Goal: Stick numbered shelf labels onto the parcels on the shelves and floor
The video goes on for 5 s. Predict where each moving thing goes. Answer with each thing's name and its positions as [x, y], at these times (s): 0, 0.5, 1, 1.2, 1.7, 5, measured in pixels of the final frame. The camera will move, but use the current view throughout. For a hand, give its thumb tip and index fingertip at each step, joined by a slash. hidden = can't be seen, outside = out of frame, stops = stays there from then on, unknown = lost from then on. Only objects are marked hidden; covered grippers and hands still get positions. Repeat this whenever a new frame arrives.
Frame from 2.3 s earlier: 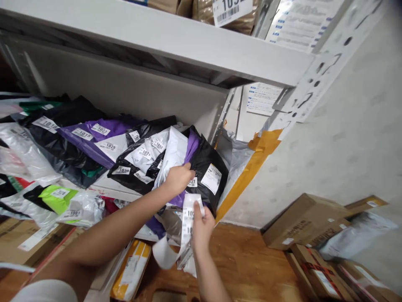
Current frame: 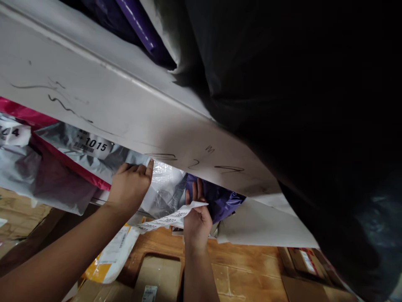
strip of numbered labels: hidden hidden [161, 217] [161, 221] [154, 228] [143, 223]
shiny white plastic mailer: [162, 186] [150, 195] [153, 186] [155, 186] [136, 182] [136, 182]
left hand: [142, 176]/[149, 168] [117, 200]/[133, 176] [135, 183]/[146, 168] [134, 176]/[149, 169] [149, 230]/[148, 209] [159, 186]/[156, 185]

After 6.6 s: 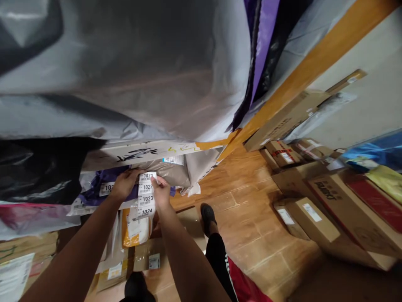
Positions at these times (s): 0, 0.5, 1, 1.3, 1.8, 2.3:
strip of numbered labels: [146, 195] [147, 191] [153, 208] [182, 228] [188, 209] outside
left hand: [140, 170]/[146, 175] [145, 171]/[145, 172] [144, 170]/[144, 172] [143, 174]/[146, 172] [154, 190]/[155, 182] outside
right hand: [150, 177]/[149, 176] [153, 176]/[152, 186] [157, 189]/[166, 203] [184, 207]/[194, 220] [192, 190]/[197, 205] outside

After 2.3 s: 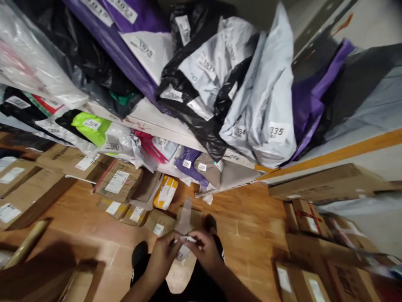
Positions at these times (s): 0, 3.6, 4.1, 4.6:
strip of numbered labels: [184, 243] hidden [173, 257] [161, 264]
large flat cardboard box: [188, 225] [191, 240] [191, 241] [186, 238]
right hand: [185, 240]/[185, 239] [198, 265]/[199, 265] [200, 265]/[199, 269] [178, 258]/[176, 264]

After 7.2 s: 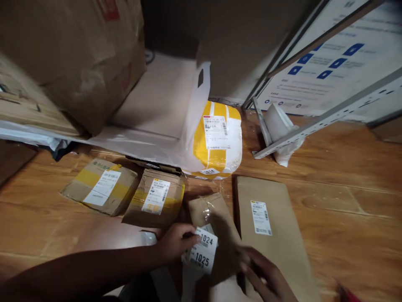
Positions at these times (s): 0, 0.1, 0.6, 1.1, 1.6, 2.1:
strip of numbered labels: [202, 252] [195, 248] [162, 253] [143, 248] [127, 234] [127, 229]
left hand: [200, 236]/[198, 243] [193, 236]/[193, 242] [165, 235]/[169, 239] [141, 242]/[141, 253] [119, 230]/[128, 237] [123, 221]/[130, 230]
right hand: [237, 266]/[232, 250] [214, 247]/[208, 227] [168, 235]/[173, 232] [155, 231]/[154, 232] [157, 231]/[162, 234] [129, 214]/[132, 212]

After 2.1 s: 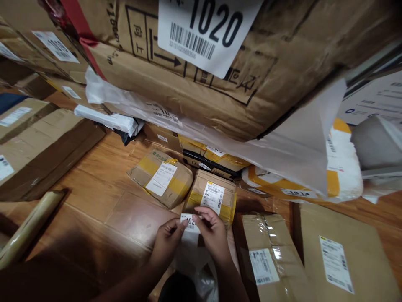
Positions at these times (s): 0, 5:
small square box with yellow tape: [212, 200] outside
worn box with yellow tape: [161, 178] [323, 257]
left hand: [188, 220]/[189, 229] [299, 258]/[311, 258]
right hand: [193, 214]/[192, 212] outside

